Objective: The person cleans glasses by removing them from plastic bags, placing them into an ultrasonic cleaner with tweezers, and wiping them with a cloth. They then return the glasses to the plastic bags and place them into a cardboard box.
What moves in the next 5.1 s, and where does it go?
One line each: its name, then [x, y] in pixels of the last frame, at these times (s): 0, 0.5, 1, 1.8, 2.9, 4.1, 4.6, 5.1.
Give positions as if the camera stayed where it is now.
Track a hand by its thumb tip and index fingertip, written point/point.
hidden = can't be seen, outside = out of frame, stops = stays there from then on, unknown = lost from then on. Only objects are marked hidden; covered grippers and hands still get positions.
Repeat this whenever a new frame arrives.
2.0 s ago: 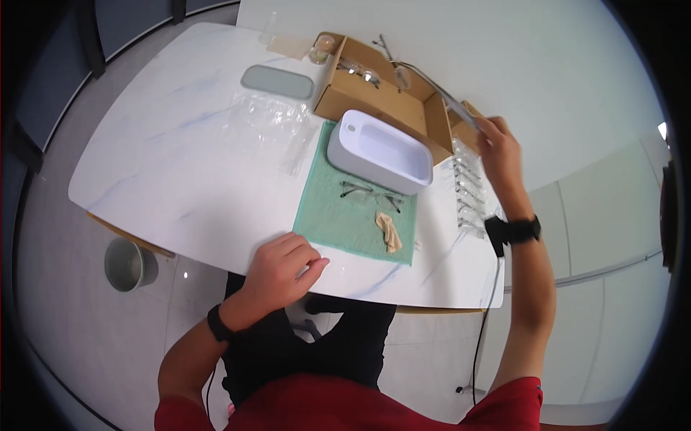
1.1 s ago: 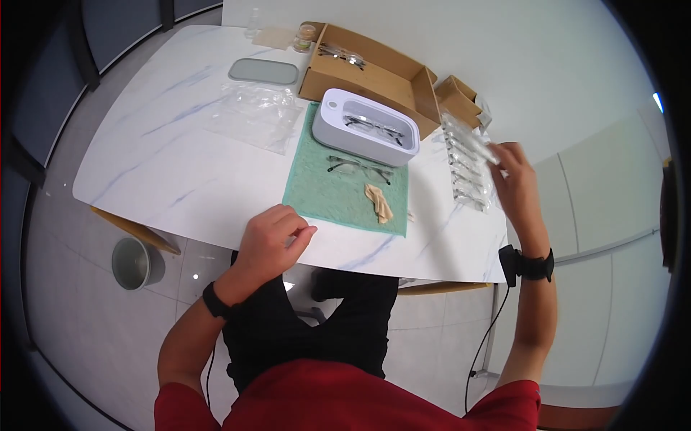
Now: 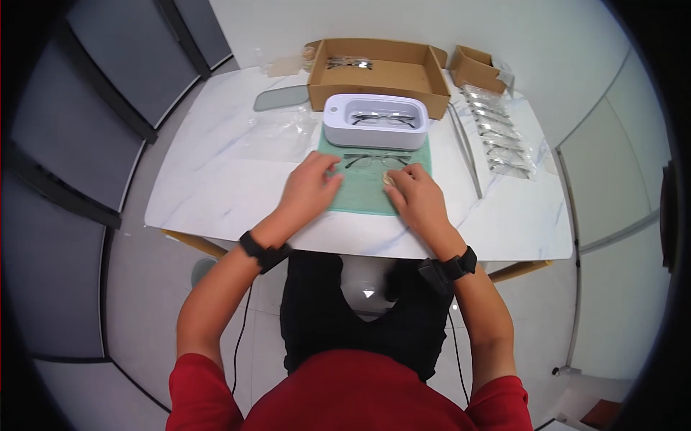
thin dark-framed glasses: [377, 161] [383, 161] [383, 168] [380, 177] [363, 193] [332, 185] [330, 191] [334, 203]
small beige wiping cloth: [390, 179] [390, 182] [379, 174] [419, 170] [404, 184] stops
clear plastic bag: hidden hidden hidden hidden hidden [292, 162] [286, 164] [286, 185]
left hand: [337, 174]/[338, 162] [353, 167]/[349, 158] [363, 186]/[361, 189] [350, 193]/[355, 195] [323, 182]/[327, 182] [298, 172]/[294, 178] [298, 177]/[292, 181] [321, 200]/[316, 200]
right hand: [391, 190]/[392, 177] [398, 189]/[397, 181] [380, 190]/[380, 180] [420, 168]/[423, 162] [401, 187]/[397, 183] [357, 202]/[359, 197] [356, 209]/[358, 204] [339, 205]/[339, 198]

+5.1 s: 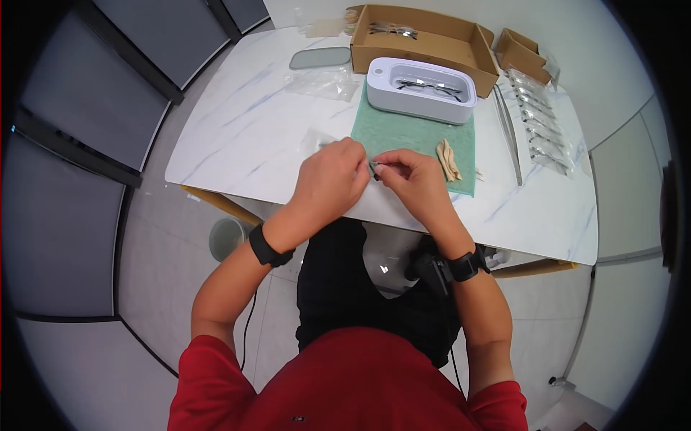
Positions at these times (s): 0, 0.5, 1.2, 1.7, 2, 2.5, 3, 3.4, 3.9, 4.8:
long metal tweezers: [510, 133] [510, 133] [510, 133] [510, 133] [510, 133] [510, 133] [510, 133] [510, 133] [506, 122] [503, 108]
thin dark-framed glasses: [373, 168] [383, 156] [442, 180] [558, 177] [553, 174] stops
clear plastic bag: [323, 143] [383, 157] [446, 182] [560, 177] [555, 175] stops
left hand: [362, 162]/[356, 162] [368, 163]/[355, 138] [424, 180]/[426, 172] [438, 193]/[440, 182] [427, 192]/[428, 186] [422, 194]/[423, 191] [383, 182]/[382, 182] [367, 177]/[366, 180] stops
right hand: [380, 170]/[380, 163] [411, 161]/[414, 154] [486, 188]/[481, 167] [576, 181]/[575, 178] [570, 179]/[574, 173] [570, 167]/[582, 157] [446, 163]/[451, 146] [464, 158]/[471, 136] [517, 158]/[521, 144] [537, 152]/[536, 146]

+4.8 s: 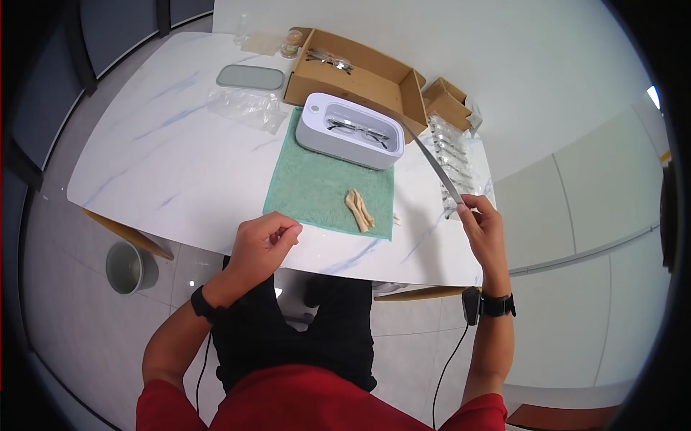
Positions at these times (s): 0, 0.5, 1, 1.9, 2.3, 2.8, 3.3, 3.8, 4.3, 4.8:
long metal tweezers: [432, 162] [414, 163] [422, 163] [414, 148] [418, 165] [400, 195] [422, 106] [364, 68] [357, 66] [381, 65]
thin dark-framed glasses: [358, 130] [358, 130] [359, 127] [368, 117] [362, 126] [340, 173] stops
thin dark-framed glasses: [329, 60] [329, 60] [329, 60] [329, 60] [329, 60] [329, 60] [329, 60] [329, 60] [330, 62] [345, 52]
right hand: [461, 206]/[460, 199] [448, 199]/[451, 191] [451, 190]/[455, 182] [458, 189]/[457, 178] [468, 215]/[469, 202] [451, 223]/[449, 208] [457, 145]/[460, 131] [390, 83]/[396, 79] [387, 81]/[389, 75] [417, 87]/[417, 82]

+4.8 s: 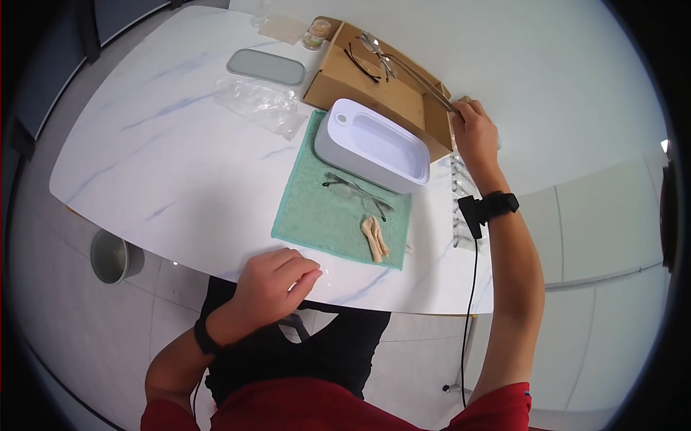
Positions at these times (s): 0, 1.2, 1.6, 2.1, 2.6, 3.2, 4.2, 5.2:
long metal tweezers: [419, 79] [463, 206] [471, 211] [442, 200] [434, 214] stops
thin dark-framed glasses: [358, 193] [358, 193] [358, 193] [358, 193] [358, 193] [358, 193] [360, 198] [355, 211]
thin dark-framed glasses: [379, 55] [384, 148] stops
small beige wiping cloth: [375, 238] [375, 238] [375, 238] [375, 238] [375, 238] [375, 238] [374, 236] [345, 229]
left hand: [313, 271]/[312, 271] [315, 269]/[312, 271] [320, 268]/[315, 271] [318, 265]/[316, 265] [324, 200]/[341, 157] [322, 151]/[343, 122] [343, 199]/[345, 188] [336, 239]/[337, 236]
right hand: [455, 113]/[456, 107] [487, 241]/[491, 229] [470, 241]/[477, 230] [439, 235]/[450, 222] [444, 238]/[446, 230] [441, 241]/[441, 233] [400, 260]/[406, 246] [369, 261]/[373, 248]

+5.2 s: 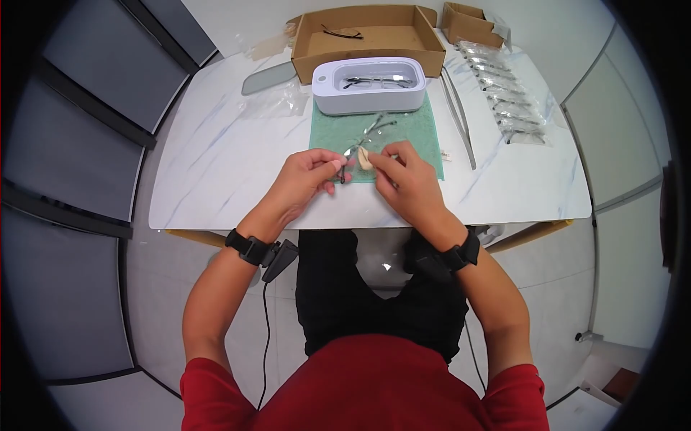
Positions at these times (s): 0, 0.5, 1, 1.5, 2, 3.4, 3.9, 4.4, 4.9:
thin dark-framed glasses: [364, 139] [359, 134] [367, 134] [368, 137] [363, 139] [366, 136] [374, 134] stops
small beige wiping cloth: [365, 158] [378, 144] [366, 160] [381, 160] [378, 164] [399, 135] [396, 151] [382, 171] [413, 129]
right hand: [381, 172]/[372, 157] [395, 162]/[388, 143] [386, 174]/[371, 160] [398, 177]/[386, 158] [396, 180]/[384, 161] [412, 151]/[403, 134] [396, 148]/[391, 141] [387, 176]/[387, 167] [416, 132]/[421, 108]

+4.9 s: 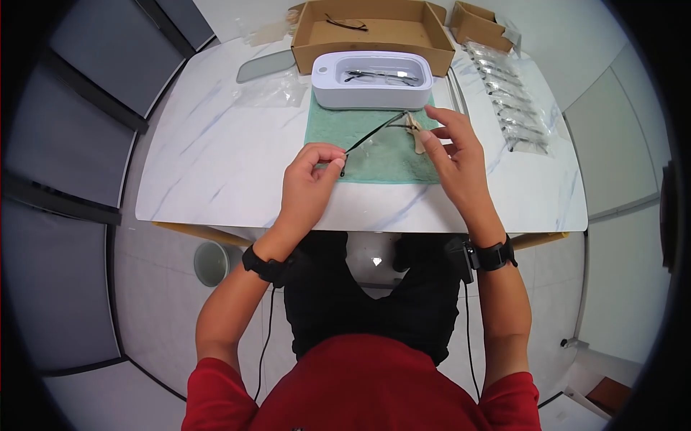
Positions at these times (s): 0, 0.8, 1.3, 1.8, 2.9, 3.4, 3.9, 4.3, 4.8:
thin dark-framed glasses: [376, 133] [378, 156] [379, 160] [381, 161] [381, 165] stops
right hand: [422, 135]/[429, 110] [409, 157]/[406, 149] [412, 157]/[407, 153] stops

